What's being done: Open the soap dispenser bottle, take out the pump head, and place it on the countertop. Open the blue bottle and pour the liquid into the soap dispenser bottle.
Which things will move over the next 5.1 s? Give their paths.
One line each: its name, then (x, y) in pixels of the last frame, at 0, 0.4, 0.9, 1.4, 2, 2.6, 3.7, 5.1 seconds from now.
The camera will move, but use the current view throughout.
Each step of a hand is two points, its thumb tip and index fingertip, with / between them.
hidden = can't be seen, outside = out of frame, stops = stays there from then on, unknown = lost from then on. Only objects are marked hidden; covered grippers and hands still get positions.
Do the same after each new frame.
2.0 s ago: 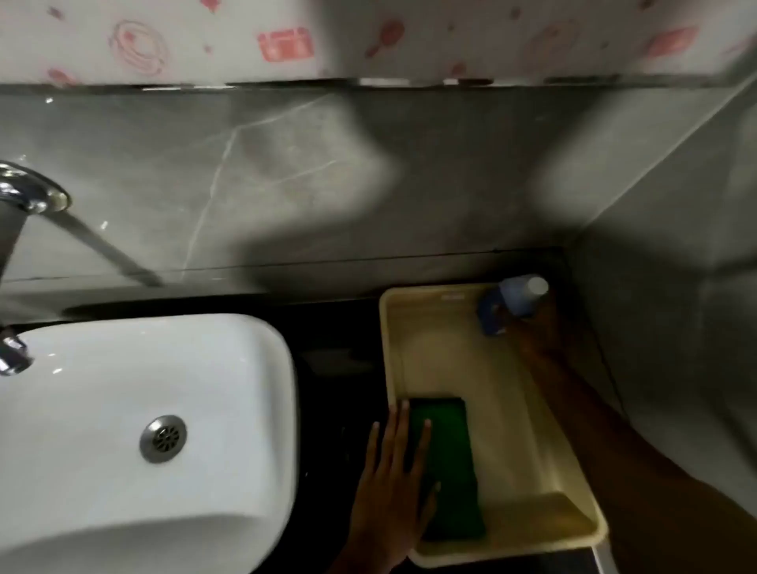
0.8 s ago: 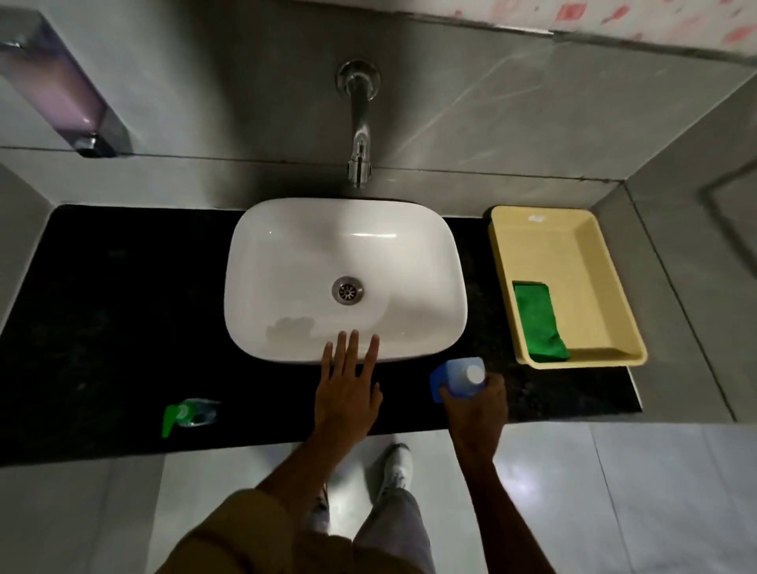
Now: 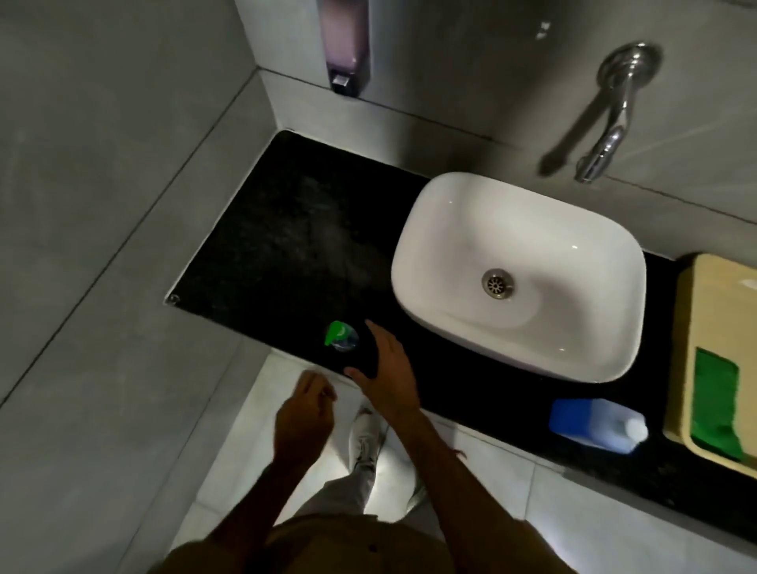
blue liquid refill bottle: (594, 424) (594, 424) (594, 424) (594, 424) (594, 424) (594, 424) (594, 424) (619, 427)
clear Dettol soap bottle: (347, 340) (368, 356) (428, 376) (422, 374) (421, 368) stops
green pump head with tube: (337, 333) (361, 348) (424, 369) (426, 367) (426, 355) (420, 352) (348, 343) (347, 343)
left hand: (322, 397)/(330, 398) (358, 366)/(357, 327) (412, 375)/(427, 355) (422, 382)/(436, 343) (439, 377)/(426, 352) (447, 372)/(417, 353) (358, 350)/(342, 339) (634, 431)/(625, 416)
right hand: (346, 372)/(369, 328) (362, 362)/(371, 340) (417, 380)/(425, 363) (424, 382)/(427, 360) (421, 377)/(427, 354) (420, 375)/(429, 354) (438, 440)/(460, 407) (608, 448)/(617, 426)

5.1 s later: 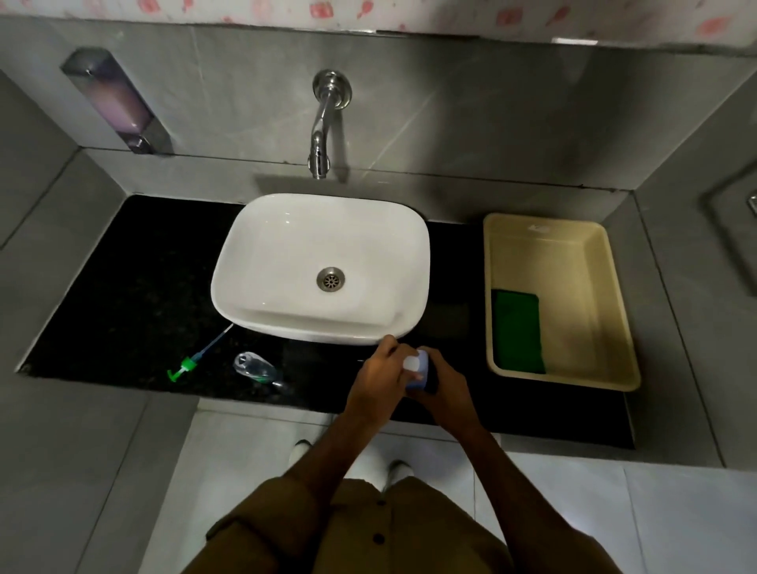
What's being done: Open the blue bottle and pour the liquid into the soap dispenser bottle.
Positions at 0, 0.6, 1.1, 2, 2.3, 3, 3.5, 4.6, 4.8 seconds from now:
blue liquid refill bottle: (419, 370) (416, 370) (418, 371) (417, 370) (413, 368) (410, 371) (408, 371) (375, 252) (304, 104)
small white bottle cap: (410, 363) (410, 365) (410, 365) (410, 361) (410, 360) (363, 387) (359, 387) (359, 387) hidden
clear Dettol soap bottle: (255, 367) (255, 367) (255, 367) (255, 367) (255, 367) (255, 367) (255, 367) (207, 240) (169, 143)
right hand: (408, 390)/(407, 368) (411, 386)/(415, 368) (403, 392)/(414, 359) (412, 391)/(414, 360) (406, 394)/(419, 358) (396, 406)/(439, 365) (384, 391)/(426, 355) (332, 283)/(381, 256) (254, 164)/(327, 80)

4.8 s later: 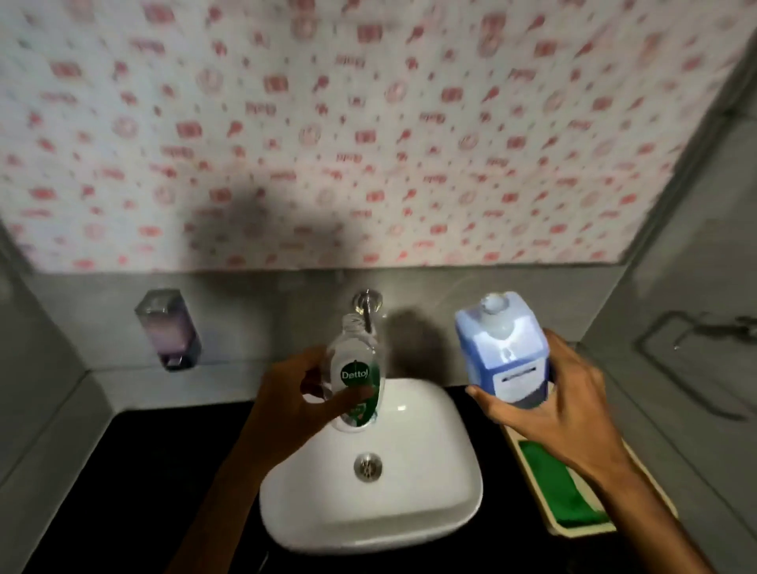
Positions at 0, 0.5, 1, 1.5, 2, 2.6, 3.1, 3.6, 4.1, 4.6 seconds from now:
blue liquid refill bottle: (504, 354) (486, 282) (498, 268) (506, 261) (505, 259) (507, 257) (504, 256) (501, 255) (512, 259) (519, 264)
clear Dettol soap bottle: (354, 379) (392, 328) (400, 329) (403, 330) (399, 332) (400, 331) (399, 332) (400, 332) (407, 335) (412, 343)
left hand: (365, 396)/(351, 361) (410, 344)/(385, 307) (423, 340)/(401, 301) (421, 342)/(403, 300) (417, 344)/(396, 307) (417, 342)/(399, 306) (414, 341)/(396, 306) (415, 338)/(396, 307) (424, 343)/(405, 306) (431, 354)/(412, 313)
right hand: (476, 397)/(505, 336) (470, 336)/(491, 244) (499, 325)/(512, 231) (517, 320)/(523, 211) (514, 321)/(521, 211) (518, 320)/(524, 210) (513, 321)/(522, 210) (509, 319)/(521, 206) (523, 321)/(535, 206) (529, 331)/(549, 212)

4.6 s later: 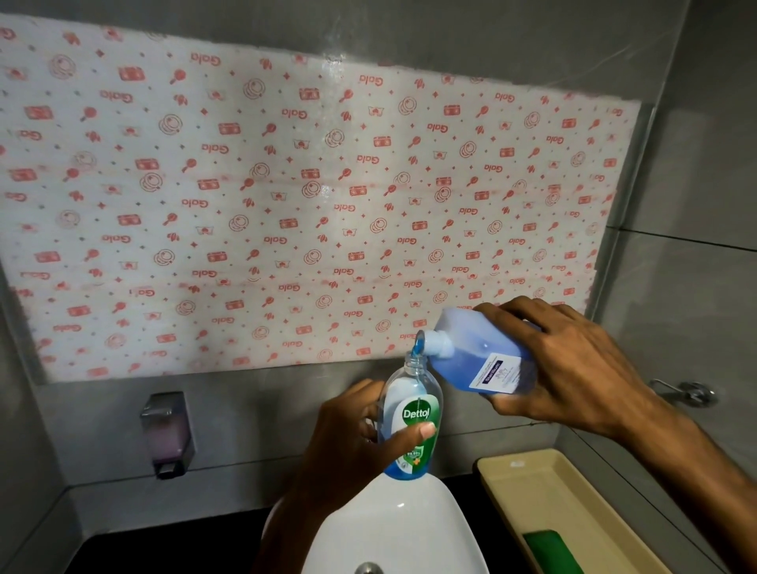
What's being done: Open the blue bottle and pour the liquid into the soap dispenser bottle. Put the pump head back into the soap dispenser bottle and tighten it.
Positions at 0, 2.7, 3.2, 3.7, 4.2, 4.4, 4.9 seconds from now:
blue liquid refill bottle: (480, 354) hidden outside outside outside outside hidden
clear Dettol soap bottle: (410, 420) outside outside outside (302, 555) (317, 544) (336, 538)
green pump head with tube: hidden outside outside outside (180, 514) (205, 505) (234, 496)
left hand: (426, 425)/(408, 397) outside outside outside (195, 526)/(201, 492) (214, 526)/(229, 486) (241, 516)/(254, 478)

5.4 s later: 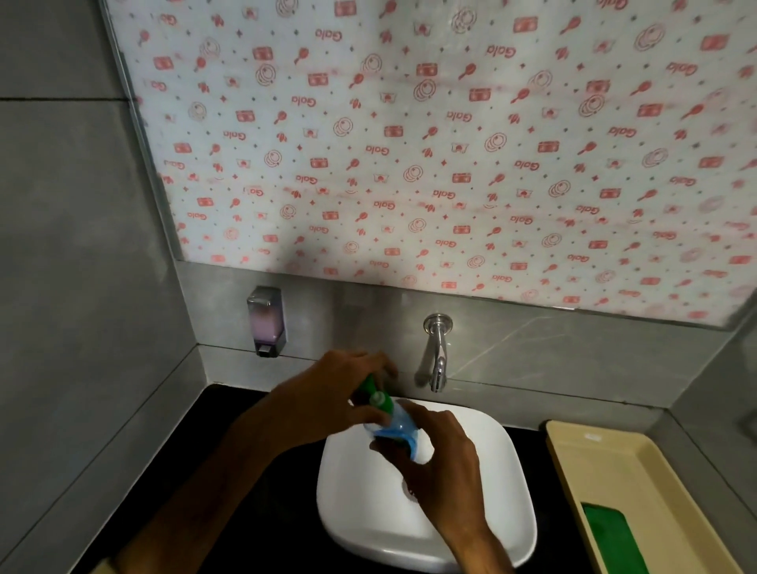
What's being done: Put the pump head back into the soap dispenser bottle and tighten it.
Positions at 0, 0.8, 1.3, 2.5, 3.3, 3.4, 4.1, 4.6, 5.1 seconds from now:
clear Dettol soap bottle: (395, 432) (413, 428) (414, 430) (415, 414) (412, 425) (411, 426) (329, 494) (267, 566) outside
green pump head with tube: (377, 398) (424, 356) (431, 357) (423, 340) (412, 368) (408, 369) (330, 453) (263, 551) (255, 562)
left hand: (391, 412)/(393, 378) (431, 379)/(420, 355) (426, 366)/(431, 346) (429, 359)/(431, 329) (420, 360)/(405, 338) (416, 356)/(397, 342) (283, 510)/(297, 470) outside/(244, 555) outside
right hand: (377, 443)/(405, 402) (408, 426)/(435, 389) (410, 427)/(435, 382) (405, 418)/(432, 370) (405, 427)/(429, 388) (399, 427)/(426, 391) (322, 503)/(339, 467) outside/(271, 556) outside/(286, 563)

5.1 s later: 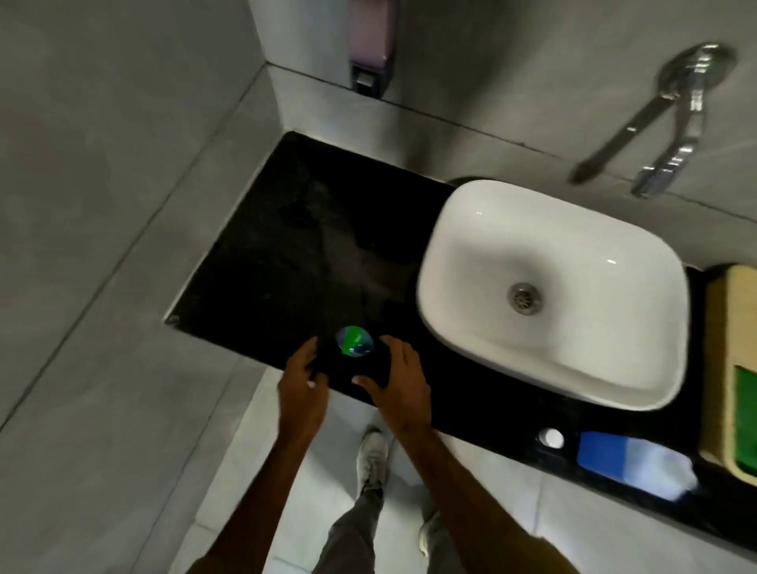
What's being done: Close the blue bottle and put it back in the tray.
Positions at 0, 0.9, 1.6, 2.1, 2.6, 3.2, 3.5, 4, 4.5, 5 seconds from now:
blue liquid refill bottle: (635, 463) (635, 463) (652, 476) (667, 478) (662, 476) (666, 482) (663, 487) outside outside outside
small white bottle cap: (551, 438) (638, 447) (755, 511) (756, 510) (728, 497) (715, 491) (740, 502) outside outside outside
left hand: (321, 380)/(313, 346) (606, 445)/(608, 428) (682, 512)/(726, 475) (724, 497)/(709, 462) (690, 501)/(690, 463) (693, 487)/(683, 460) (729, 510)/(715, 478) outside outside/(744, 389) (755, 438)/(745, 393)
right hand: (354, 376)/(383, 340) (658, 507)/(707, 461) (666, 499)/(679, 457) (689, 505)/(684, 454) (668, 497)/(681, 454) (670, 498)/(696, 456) (650, 489)/(701, 465) outside outside outside

